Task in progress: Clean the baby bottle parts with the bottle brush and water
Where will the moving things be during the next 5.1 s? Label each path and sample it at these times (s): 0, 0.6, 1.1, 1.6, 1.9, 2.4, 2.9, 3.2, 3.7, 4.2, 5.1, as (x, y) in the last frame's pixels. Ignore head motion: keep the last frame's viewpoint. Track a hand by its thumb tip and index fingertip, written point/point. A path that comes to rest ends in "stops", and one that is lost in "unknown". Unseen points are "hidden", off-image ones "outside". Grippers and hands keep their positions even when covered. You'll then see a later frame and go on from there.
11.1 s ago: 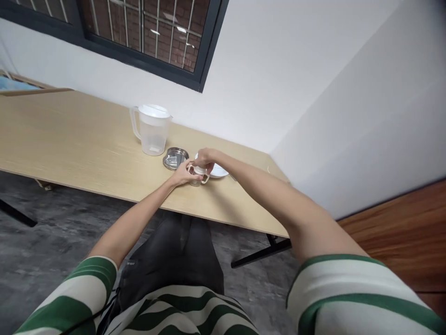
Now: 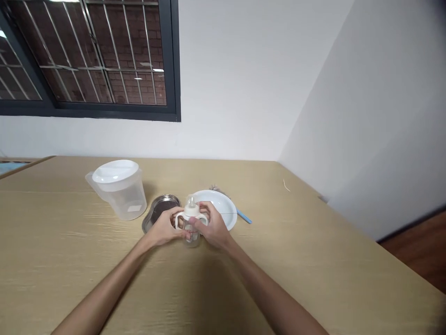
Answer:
baby bottle with white handles: (192, 228) (192, 239) (194, 242) (191, 245) (193, 245) (192, 246) (191, 248) (194, 246) (195, 245) (193, 245) (181, 242)
clear bottle cap: (192, 203) (193, 227) (196, 234) (193, 235) (193, 235) (190, 233) (193, 233) (197, 222) (216, 193) (214, 201) (209, 207)
white screw ring: (192, 211) (193, 233) (195, 238) (194, 240) (194, 240) (194, 241) (195, 242) (195, 243) (194, 242) (193, 243) (182, 236)
left hand: (193, 236)/(192, 215) (192, 255)/(193, 231) (191, 256)/(196, 233) (187, 262)/(196, 231) (193, 252)/(197, 240) (197, 258)/(196, 246) (194, 253)/(192, 248) (200, 254)/(199, 242) (201, 257)/(196, 229) (199, 256)/(195, 234) (186, 253)/(189, 245)
right hand: (190, 217)/(195, 206) (190, 245)/(193, 223) (192, 249)/(193, 228) (185, 243)/(189, 232) (187, 240)/(190, 232) (185, 229)/(194, 234) (186, 231)/(195, 236) (189, 220)/(196, 226) (210, 198)/(212, 190) (210, 209)/(212, 202) (181, 243)/(195, 244)

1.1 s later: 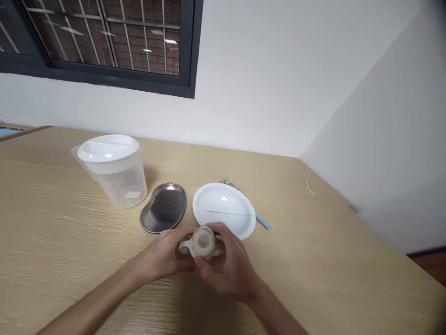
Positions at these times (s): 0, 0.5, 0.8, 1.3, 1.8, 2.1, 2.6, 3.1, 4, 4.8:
baby bottle with white handles: (201, 249) (199, 254) (200, 255) (199, 256) (197, 257) (202, 255) (202, 252) (200, 252) (185, 246) (191, 253)
clear bottle cap: (204, 239) (202, 244) (202, 244) (197, 240) (201, 240) (210, 229) (233, 190) (226, 198) (225, 208) (225, 208)
white screw ring: (203, 245) (202, 247) (203, 248) (203, 249) (203, 250) (203, 250) (201, 247) (199, 248) (187, 241) (197, 248)
left hand: (196, 265)/(204, 236) (191, 272)/(204, 234) (199, 261)/(205, 246) (203, 268)/(203, 252) (200, 263)/(198, 257) (208, 267)/(207, 249) (209, 269)/(204, 231) (207, 268)/(202, 237) (190, 260)/(195, 251) (196, 262)/(196, 250)
right hand: (200, 259)/(202, 233) (191, 253)/(198, 239) (195, 250)/(199, 240) (192, 234)/(204, 242) (194, 237)/(204, 243) (201, 226)/(208, 233) (225, 195)/(226, 185) (220, 207)/(223, 198) (186, 251)/(204, 255) (193, 261)/(186, 239)

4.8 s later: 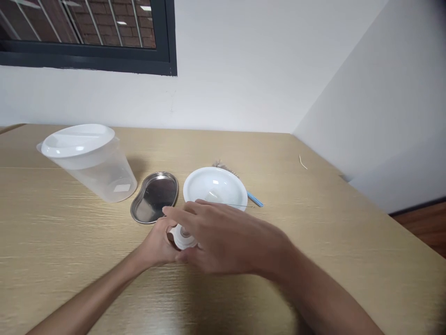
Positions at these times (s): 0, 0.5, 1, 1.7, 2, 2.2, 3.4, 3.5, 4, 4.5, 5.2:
white screw ring: (185, 235) (180, 235) (195, 212) (188, 204) (195, 196) (200, 183) (224, 193) hidden hidden hidden (227, 196)
clear silicone nipple: (185, 232) (191, 216) (197, 201) (193, 197) (191, 196) (192, 194) (196, 202) (196, 203) (198, 203) (201, 202) (209, 179)
left hand: (188, 247)/(188, 236) (186, 246)/(192, 236) (197, 260)/(191, 217) (183, 222)/(186, 226) (183, 223)/(187, 228) (184, 224)/(187, 227) stops
right hand: (180, 249)/(173, 228) (169, 244)/(184, 216) (189, 219)/(191, 207) (181, 190)/(197, 206) (191, 178)/(204, 197) (197, 176)/(195, 187) (221, 186)/(213, 179) (207, 188)/(200, 179) (199, 220)/(186, 207) (203, 222)/(191, 210) (207, 186)/(203, 176)

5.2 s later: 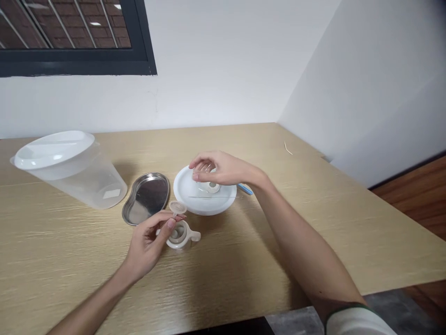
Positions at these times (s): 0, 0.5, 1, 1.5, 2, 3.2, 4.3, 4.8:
clear silicone nipple: (198, 174) (190, 177) (190, 183) (189, 189) stops
clear straw with round disc: (177, 210) (175, 213) (176, 205) (209, 158) (205, 165) (203, 193) stops
left hand: (175, 220)/(181, 221) (177, 222)/(181, 222) (175, 228)/(178, 215) (188, 260)/(182, 213) (188, 256)/(185, 217) (180, 259)/(182, 221) (25, 188)/(44, 193) (49, 151)/(44, 145)
right hand: (193, 180)/(190, 172) (184, 173)/(182, 173) (166, 217)/(168, 204) (201, 158)/(203, 156) (199, 162)/(202, 161) (221, 182)/(216, 172) unknown

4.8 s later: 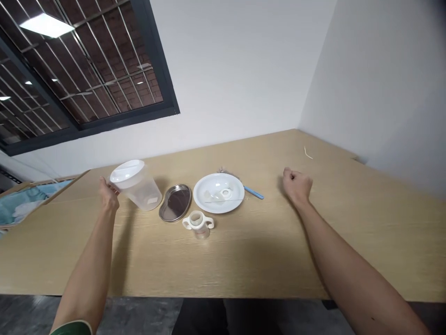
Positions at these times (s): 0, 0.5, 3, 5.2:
plastic pitcher with white lid: (136, 184) hidden (182, 199) hidden
right hand: (287, 169)/(290, 180) (285, 170)/(287, 180) (281, 170)/(278, 177) (286, 176)/(286, 172)

